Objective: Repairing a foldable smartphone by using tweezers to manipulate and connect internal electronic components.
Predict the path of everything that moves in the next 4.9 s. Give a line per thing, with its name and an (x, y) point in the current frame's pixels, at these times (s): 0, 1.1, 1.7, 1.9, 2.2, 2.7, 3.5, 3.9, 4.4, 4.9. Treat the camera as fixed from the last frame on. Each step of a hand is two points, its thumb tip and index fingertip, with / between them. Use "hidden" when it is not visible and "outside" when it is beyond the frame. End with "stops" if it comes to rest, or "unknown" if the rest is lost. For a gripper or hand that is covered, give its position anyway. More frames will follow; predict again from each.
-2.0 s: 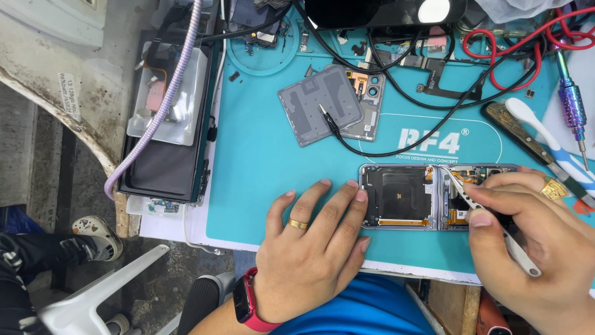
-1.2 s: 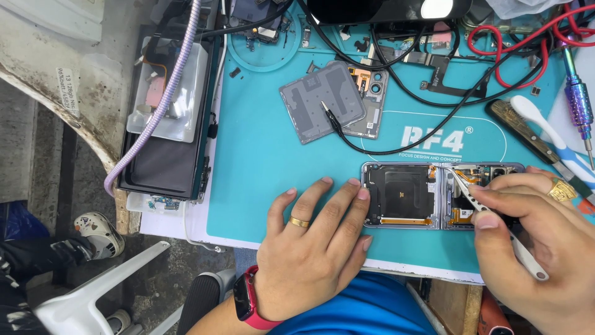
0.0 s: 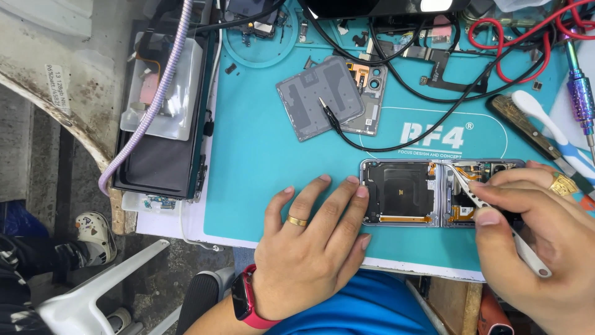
curved metal tweezers: (500, 221) (500, 220) (499, 218) (499, 218) (500, 217) (499, 218) (491, 216) (483, 215) (494, 217) (491, 218)
right hand: (484, 209)/(478, 190) (484, 207)/(476, 188) (482, 206)/(475, 186) (484, 207)/(476, 188) (483, 205)/(474, 185) (482, 206)/(476, 187) (473, 204)/(468, 193) (466, 201)/(461, 188) (476, 207)/(471, 188) (474, 206)/(467, 189)

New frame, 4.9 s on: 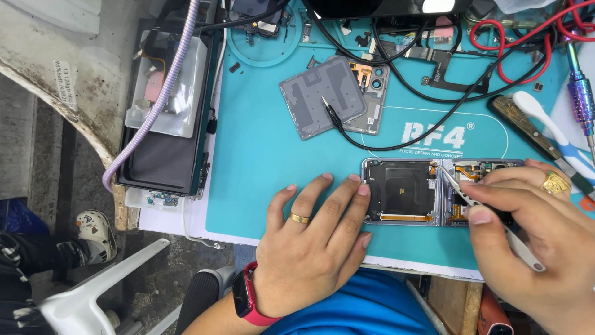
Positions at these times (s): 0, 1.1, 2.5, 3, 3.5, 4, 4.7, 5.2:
curved metal tweezers: (492, 218) (541, 241) (521, 275) (506, 275) (468, 282) (461, 287) (448, 262) (450, 261)
left hand: (368, 233)/(364, 188) (398, 315)/(349, 298) (388, 252)/(390, 206) stops
right hand: (474, 205)/(468, 189) (516, 226)/(506, 217) (490, 245)/(464, 232) (481, 248)/(462, 233) (455, 251)/(441, 239) (454, 256)/(435, 246) (444, 237)/(431, 235) (439, 238)/(433, 236)

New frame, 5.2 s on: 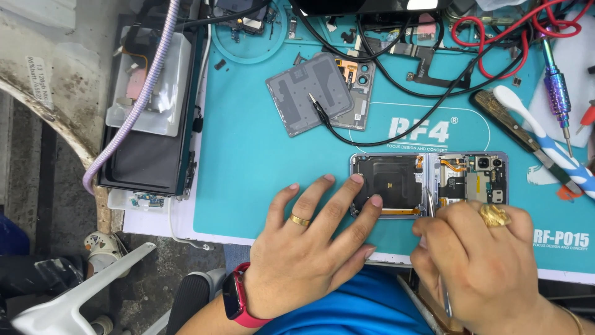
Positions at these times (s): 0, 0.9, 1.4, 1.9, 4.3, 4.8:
curved metal tweezers: (438, 253) (566, 219) (535, 229) (527, 229) (391, 306) (380, 300)
left hand: (374, 245)/(376, 200) (377, 243)/(384, 203) (378, 245)/(382, 196) (379, 246)/(383, 196) (371, 256)/(357, 239) unknown
right hand: (427, 231)/(421, 230) (584, 235)/(565, 189) (494, 203)/(472, 189) (488, 205)/(465, 203) (385, 307)/(366, 263) (375, 294)/(359, 271)

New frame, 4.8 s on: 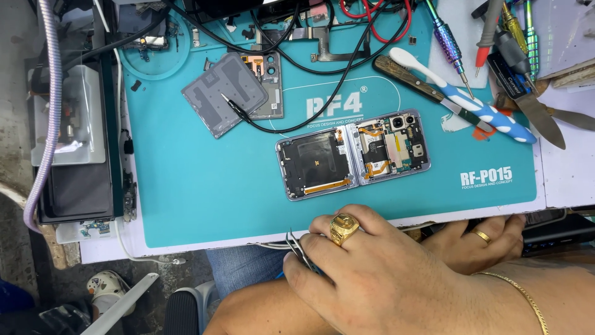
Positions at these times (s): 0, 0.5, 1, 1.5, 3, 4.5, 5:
curved metal tweezers: (318, 281) (393, 261) (441, 197) (439, 198) (450, 194) (441, 199) (447, 196)
right hand: (311, 276)/(298, 259) (355, 254)/(319, 219) (406, 186)/(391, 173) (403, 182)/(387, 190) (410, 177)/(397, 195) (404, 186)/(390, 198) (409, 178)/(396, 194)

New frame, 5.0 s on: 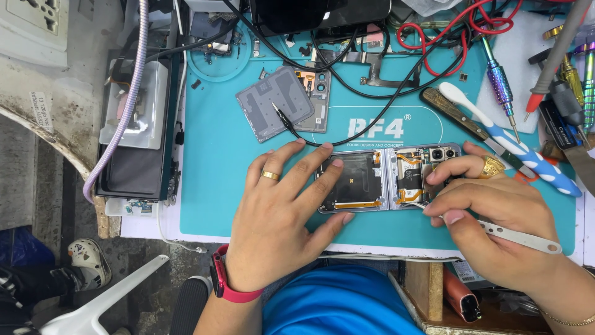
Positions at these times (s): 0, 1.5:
curved metal tweezers: (485, 227) (537, 199)
left hand: (352, 212)/(340, 166) (404, 249)/(410, 210)
right hand: (448, 203)/(431, 217) (499, 187)/(487, 171)

